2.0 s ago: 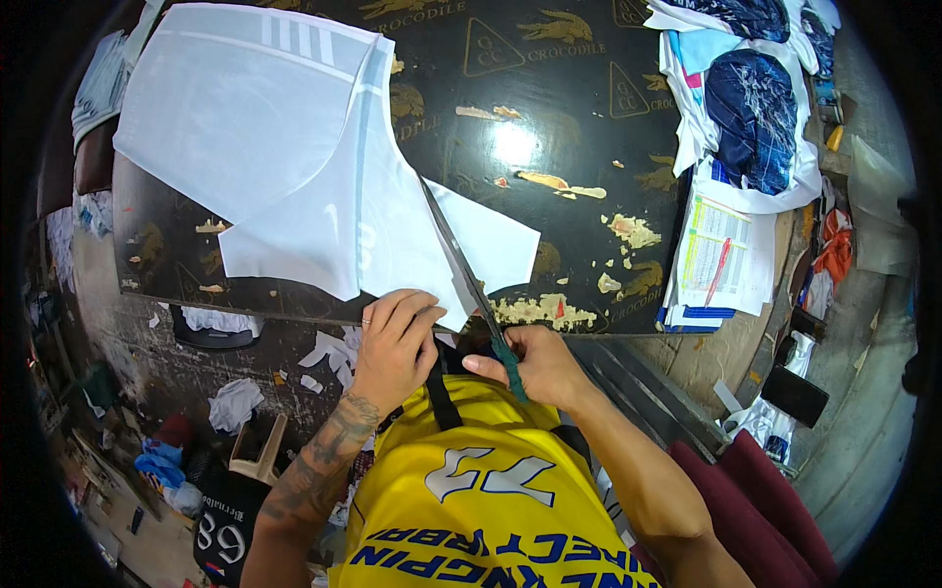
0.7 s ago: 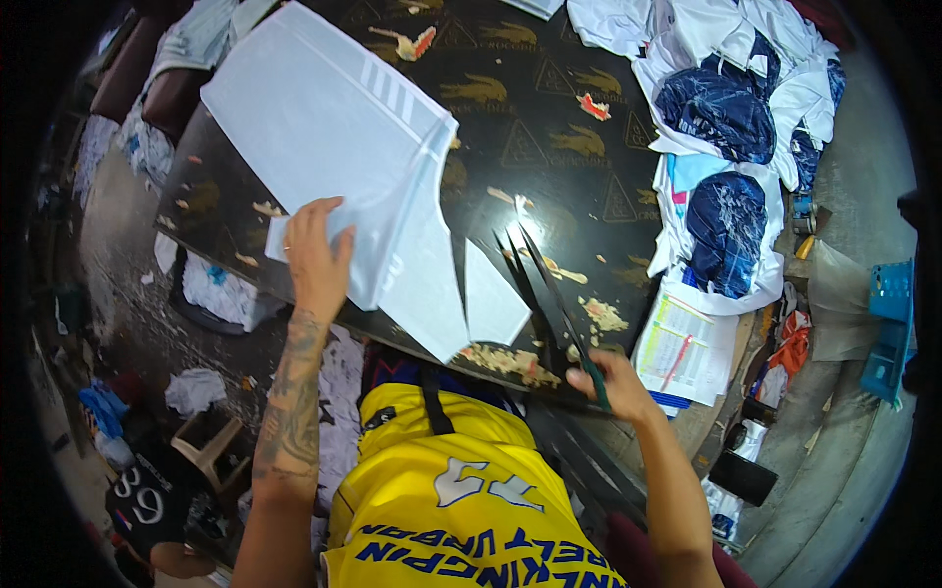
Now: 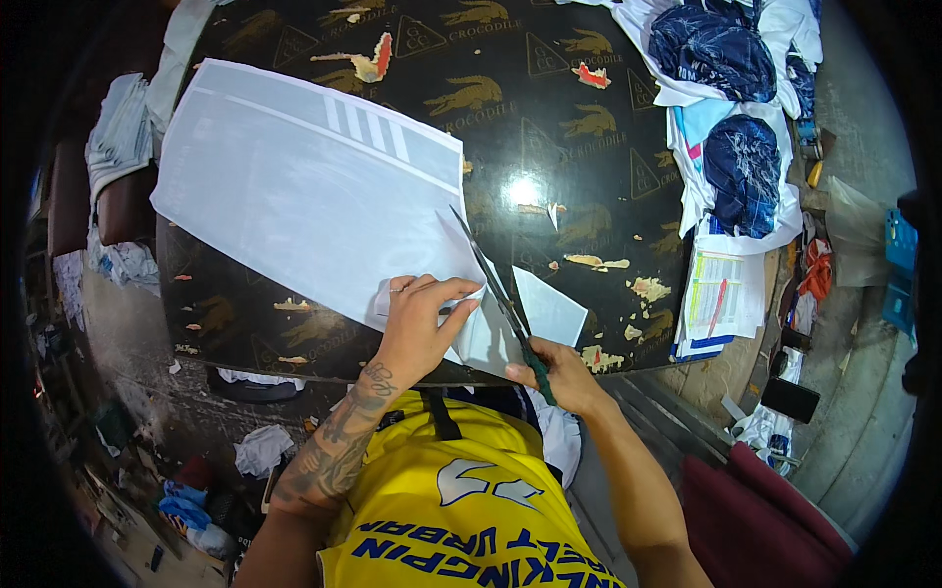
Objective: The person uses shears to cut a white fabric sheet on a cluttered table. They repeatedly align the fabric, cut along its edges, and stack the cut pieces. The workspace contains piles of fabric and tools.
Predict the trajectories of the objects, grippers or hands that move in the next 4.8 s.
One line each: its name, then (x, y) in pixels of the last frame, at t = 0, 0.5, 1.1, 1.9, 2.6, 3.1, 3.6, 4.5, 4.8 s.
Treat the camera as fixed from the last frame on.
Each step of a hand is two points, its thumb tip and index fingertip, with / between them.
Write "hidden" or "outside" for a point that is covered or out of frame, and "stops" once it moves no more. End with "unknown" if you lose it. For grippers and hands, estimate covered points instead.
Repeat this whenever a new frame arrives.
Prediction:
large green-handled shears: (508, 312) (487, 313) (458, 280) (500, 257) (638, 284) (652, 275) stops
white folded jersey panels with faint stripes: (324, 206) (322, 198) (314, 192) (318, 197) (335, 206) (333, 207) (300, 221) (333, 227) (240, 289)
small white pentagonal fabric piece: (552, 312) (552, 312) (552, 312) (552, 312) (552, 312) (538, 302) (525, 327) (318, 222) (317, 253)
left hand: (472, 306)/(471, 290) (432, 300)/(439, 285) (417, 301)/(436, 288) (418, 294)/(434, 278) (453, 276)/(446, 258) (478, 312)/(460, 300) (514, 330)/(508, 284) (492, 353)/(478, 340) (342, 369)/(347, 369)
right hand: (505, 371)/(529, 371) (468, 373)/(494, 384) (430, 342)/(459, 362) (476, 305)/(496, 331) (633, 334)/(646, 328) (514, 263)/(519, 250) (516, 300)/(515, 265) (563, 315)/(576, 301) (396, 271)/(431, 245)

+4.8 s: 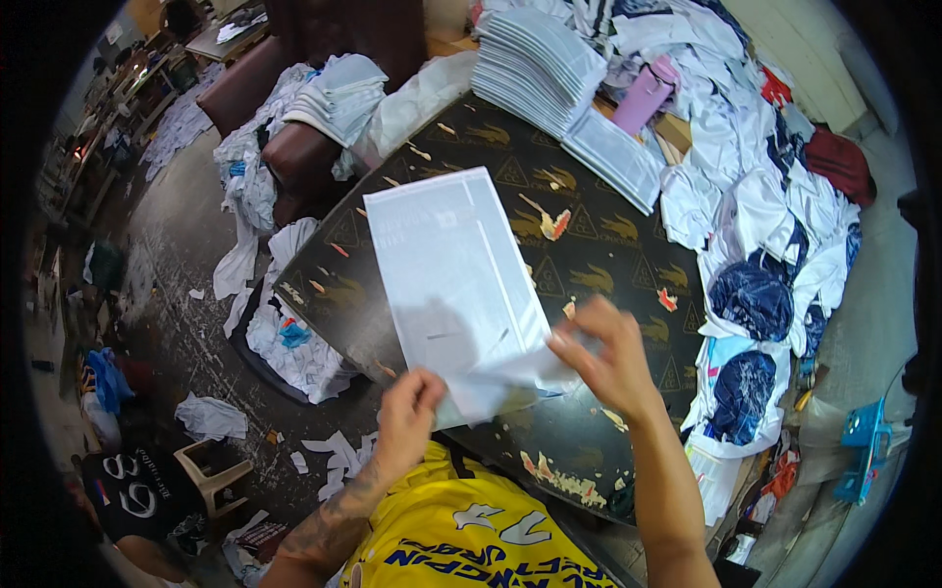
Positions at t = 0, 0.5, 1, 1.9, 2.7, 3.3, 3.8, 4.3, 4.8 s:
white folded jersey panels with faint stripes: (456, 294) (452, 272) (431, 256) (566, 17) (548, 43) stops
navy Phantom jersey front fabric: (751, 298) (751, 298) (751, 298) (751, 298) (749, 303) (636, 368) (608, 377) (248, 371) (429, 481)
navy number 13 jersey back fabric: hidden hidden hidden hidden hidden hidden hidden (602, 492) (420, 420)
left hand: (439, 392)/(438, 396) (435, 382)/(424, 363) (369, 248)/(363, 247) outside (445, 314)/(433, 239) (591, 382)/(614, 323) (350, 80)/(393, 14) (127, 178)/(143, 127) (394, 356)/(439, 387)
right hand: (551, 344)/(564, 344) (550, 311)/(561, 331) (517, 239)/(519, 250) (623, 43)/(634, 48) (760, 322)/(777, 332) (646, 438)/(666, 400) (704, 475)/(728, 428) (821, 372)/(839, 354) (450, 499)/(466, 458)

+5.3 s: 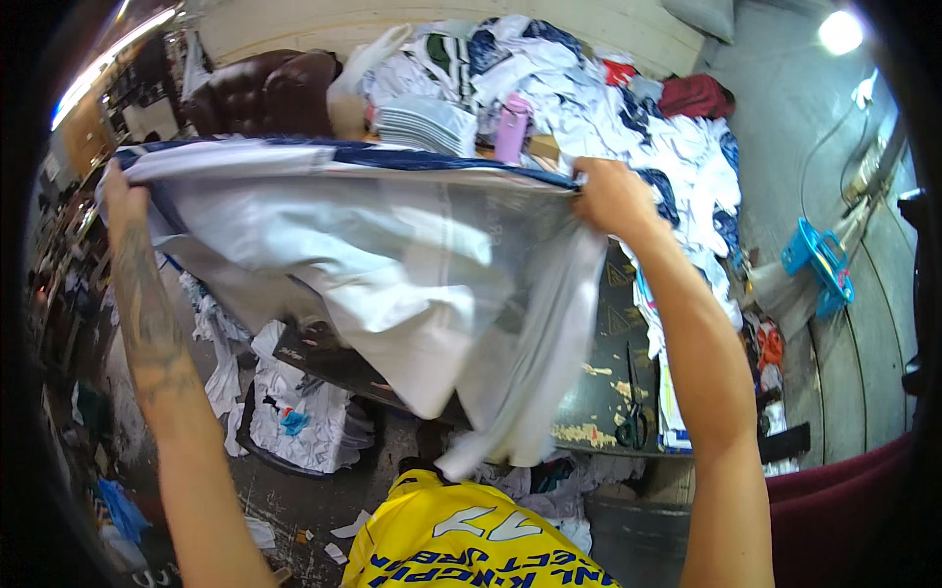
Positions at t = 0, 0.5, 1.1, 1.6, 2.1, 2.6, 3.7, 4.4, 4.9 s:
large green-handled shears: (633, 404) (633, 404) hidden hidden (632, 433) (648, 492) (505, 404) (454, 331) (421, 286)
navy Phantom jersey front fabric: (397, 265) (466, 317) (455, 298) (486, 258) (508, 265) (509, 280) (507, 286) (488, 286) (492, 292)
navy number 13 jersey back fabric: (318, 354) (273, 358) (332, 330) (378, 309) (361, 331) (358, 337) (356, 347) (348, 368) (349, 394)
left hand: (107, 133)/(127, 118) (282, 467)/(257, 469) (361, 291)/(345, 259) (396, 236)/(382, 206) (469, 407)/(462, 376) (517, 439)/(514, 436) (519, 460)/(518, 446) (517, 438)/(517, 446) (522, 429)/(524, 448)
right hand: (580, 198)/(573, 164) (625, 374)/(615, 334) (507, 409)/(533, 385) (537, 367)/(567, 342) (618, 453)/(643, 437) (633, 481)/(633, 484) (508, 429)/(532, 438) (445, 346)/(477, 368) (405, 296)/(435, 319)

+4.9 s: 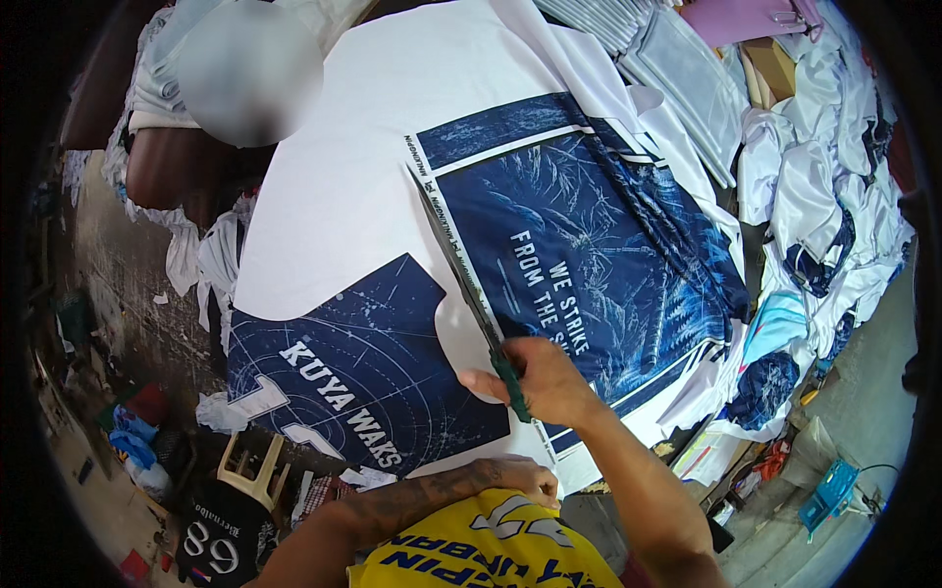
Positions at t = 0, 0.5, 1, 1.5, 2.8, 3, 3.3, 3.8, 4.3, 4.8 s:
large green-handled shears: (478, 306) (413, 200) (690, 448) (691, 456) stops
navy Phantom jersey front fabric: (581, 243) (631, 279) (657, 333) (633, 473) (782, 202) stops
navy number 13 jersey back fabric: (339, 367) (334, 355) (371, 405) (371, 405) (506, 352) (454, 353) (512, 344) (538, 336) (503, 229) (521, 331)
left hand: (553, 508)/(546, 501) (408, 330)/(383, 282) (539, 327)/(523, 297) (529, 459)/(520, 437) (433, 290)/(419, 241) (309, 246)/(275, 200) (414, 153)/(401, 89) (287, 156)/(262, 114) (244, 358)/(222, 356) (322, 419)/(331, 398)
right hand: (447, 364)/(492, 372) (369, 233)/(429, 266) (662, 465)/(672, 466) (587, 456)/(598, 428) (627, 417)/(656, 398) (596, 395)/(630, 368) (669, 346)/(701, 326) (692, 410)/(707, 401) (579, 452)/(584, 443) (590, 524)/(595, 515)

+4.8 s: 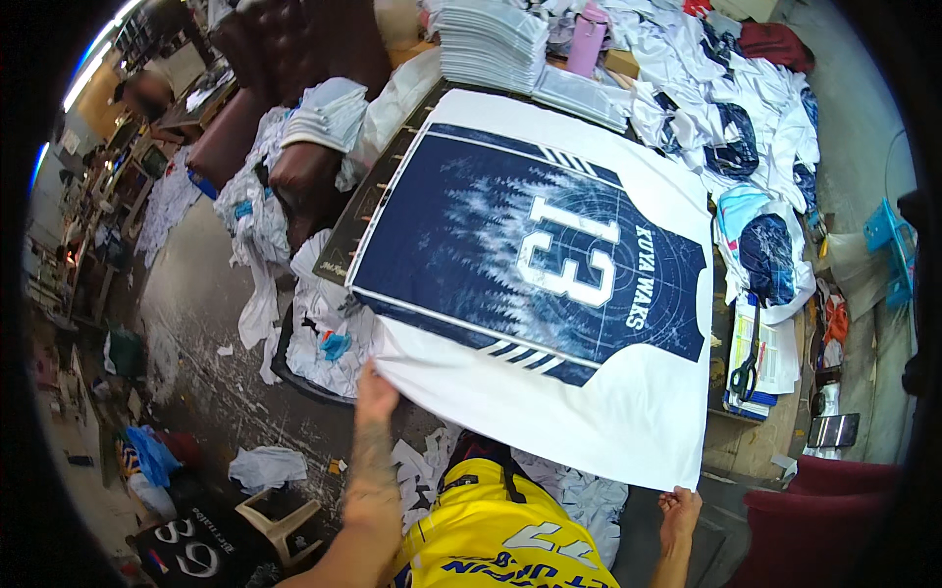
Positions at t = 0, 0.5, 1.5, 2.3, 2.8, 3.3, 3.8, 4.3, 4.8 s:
navy Phantom jersey front fabric: (665, 121) (665, 121) (665, 121) (665, 121) (665, 121) (665, 121) (671, 120) (703, 64) (770, 43)
navy number 13 jersey back fabric: (537, 265) (576, 247) (565, 246) (552, 243) (548, 256) (534, 246) (560, 253) stops
left hand: (376, 357)/(388, 347) (369, 169)/(369, 177) (444, 123)/(425, 115) (618, 325)/(626, 317) (468, 289)/(444, 256) (430, 178)/(431, 163) (417, 136)/(414, 135) (550, 145)/(549, 130) unknown
right hand: (680, 487)/(684, 478) (777, 284)/(774, 293) (712, 217)/(711, 225) (664, 360)/(667, 375) (692, 382)/(698, 389) (656, 254)/(649, 230) (695, 166)/(702, 170) (753, 13)/(754, 8) unknown

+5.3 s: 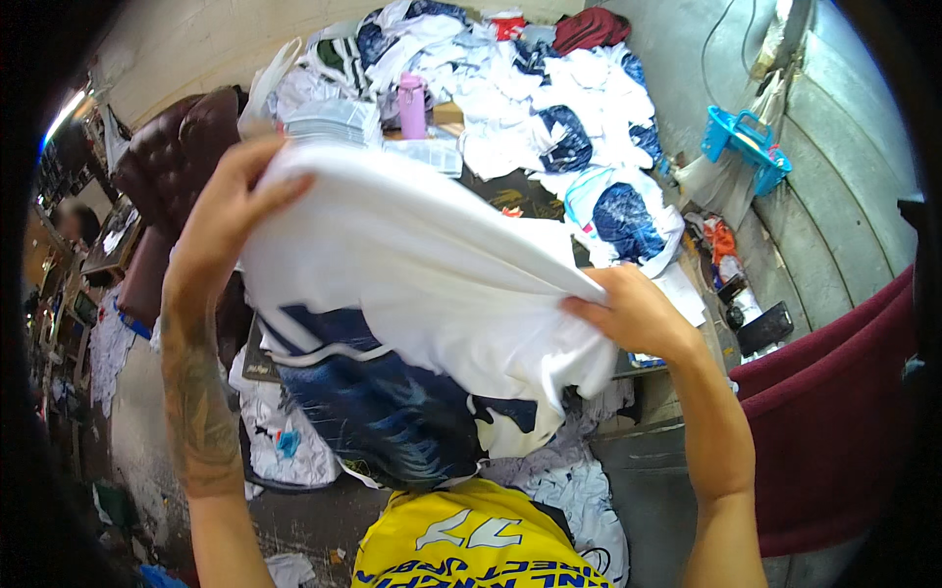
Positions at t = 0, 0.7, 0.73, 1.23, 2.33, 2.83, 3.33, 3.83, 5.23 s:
navy Phantom jersey front fabric: (419, 323) (436, 351) (432, 333) (417, 302) (411, 354) (429, 348) (429, 298) (426, 296) (422, 291)
left hand: (325, 201)/(328, 189) (217, 354)/(214, 343) (207, 331)/(207, 322) (291, 218)/(286, 217) (328, 440)/(353, 439) (254, 448)/(238, 447) (304, 249)/(300, 257) (327, 227)/(320, 233) (389, 341)/(371, 317)
right hand: (575, 306)/(569, 286) (660, 319)/(661, 314) (666, 295)/(664, 291) (594, 215)/(599, 223) (552, 438)/(561, 434) (589, 442)/(592, 435) (580, 239)/(586, 251) (571, 245)/(576, 256) (589, 371)/(599, 376)

